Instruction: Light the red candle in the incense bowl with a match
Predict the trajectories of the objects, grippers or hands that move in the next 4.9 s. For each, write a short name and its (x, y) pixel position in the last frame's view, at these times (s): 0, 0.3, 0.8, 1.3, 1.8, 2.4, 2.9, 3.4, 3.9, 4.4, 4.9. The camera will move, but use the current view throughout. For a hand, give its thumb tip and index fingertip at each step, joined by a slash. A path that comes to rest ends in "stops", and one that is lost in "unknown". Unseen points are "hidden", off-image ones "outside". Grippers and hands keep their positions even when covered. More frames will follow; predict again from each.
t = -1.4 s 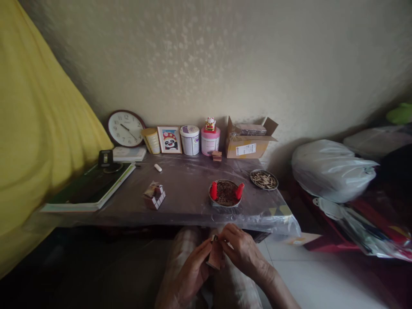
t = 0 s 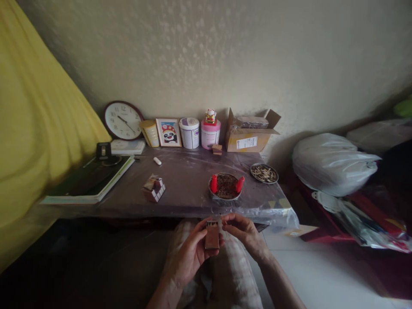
brown matchbox: (212, 236) (212, 232) (212, 229) (214, 233) (218, 229) (213, 227) (215, 226) (220, 222) stops
wooden match: (221, 223) (227, 219) hidden hidden hidden (229, 215) (231, 213) (226, 220) stops
left hand: (207, 229)/(212, 220) (207, 226)/(210, 218) (206, 223)/(211, 215) (209, 225)/(214, 223) (215, 235)/(216, 221) (207, 229)/(210, 221) (209, 228)/(214, 219) (214, 224)/(218, 217) stops
right hand: (224, 226)/(223, 222) (229, 221)/(228, 221) (217, 244)/(218, 217) (219, 244)/(220, 220) (222, 238)/(220, 220) (237, 221)/(234, 217) (242, 215)/(238, 212) (233, 225)/(228, 222) (232, 226)/(228, 225) (230, 226)/(226, 224) (229, 227)/(225, 223)

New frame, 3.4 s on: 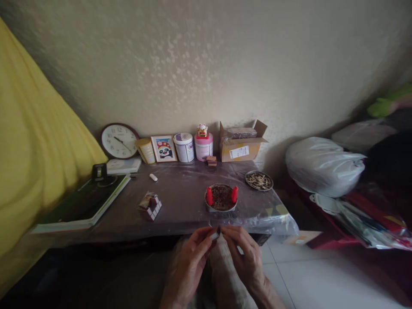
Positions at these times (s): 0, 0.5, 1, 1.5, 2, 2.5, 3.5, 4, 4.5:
brown matchbox: (215, 234) (215, 234) (213, 234) (213, 235) (212, 234) (213, 232) (236, 225) (234, 226) (212, 234)
wooden match: (221, 232) (220, 231) (219, 231) (219, 232) (218, 232) (219, 230) (263, 219) (266, 208) (272, 200)
left hand: (209, 237)/(213, 229) (209, 238)/(212, 229) (208, 239)/(212, 230) (208, 239)/(211, 230) (208, 238)/(210, 232) (207, 234)/(212, 229) (232, 225)/(235, 221) (230, 227)/(232, 224) (210, 237)/(209, 232)
right hand: (228, 237)/(222, 234) (228, 237)/(223, 237) (226, 238)/(221, 237) (225, 239)/(221, 235) (225, 239)/(221, 235) (228, 234)/(222, 234) (267, 226)/(264, 224) (274, 212)/(271, 212) (277, 205)/(273, 206)

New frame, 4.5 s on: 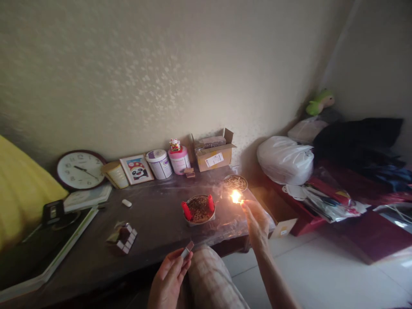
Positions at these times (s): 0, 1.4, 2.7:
brown matchbox: (187, 251) (176, 259) (175, 259)
wooden match: (240, 201) (217, 195) (213, 195)
left hand: (183, 254)/(185, 249) (168, 263)/(173, 257) (166, 263)/(171, 258)
right hand: (244, 204)/(242, 206) (223, 198)/(223, 199) (217, 196)/(217, 198)

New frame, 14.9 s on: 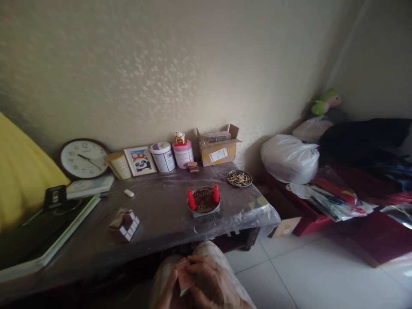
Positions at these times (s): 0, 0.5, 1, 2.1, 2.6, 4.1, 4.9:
brown matchbox: (185, 276) (193, 274) (193, 283) (196, 302) (184, 287) (189, 261) (195, 258)
wooden match: hidden hidden hidden hidden (208, 251) hidden (211, 239)
left hand: (173, 266)/(185, 263) (185, 271)/(192, 262) (187, 273)/(195, 268) (191, 283)/(199, 270) (177, 272)/(187, 257) (186, 259)/(189, 252) (190, 262)/(193, 250)
right hand: (191, 291)/(183, 273) (201, 285)/(191, 268) (202, 265)/(195, 266) (210, 279)/(208, 288) (208, 256)/(207, 254) (196, 270)/(195, 274) (222, 236)/(223, 236)

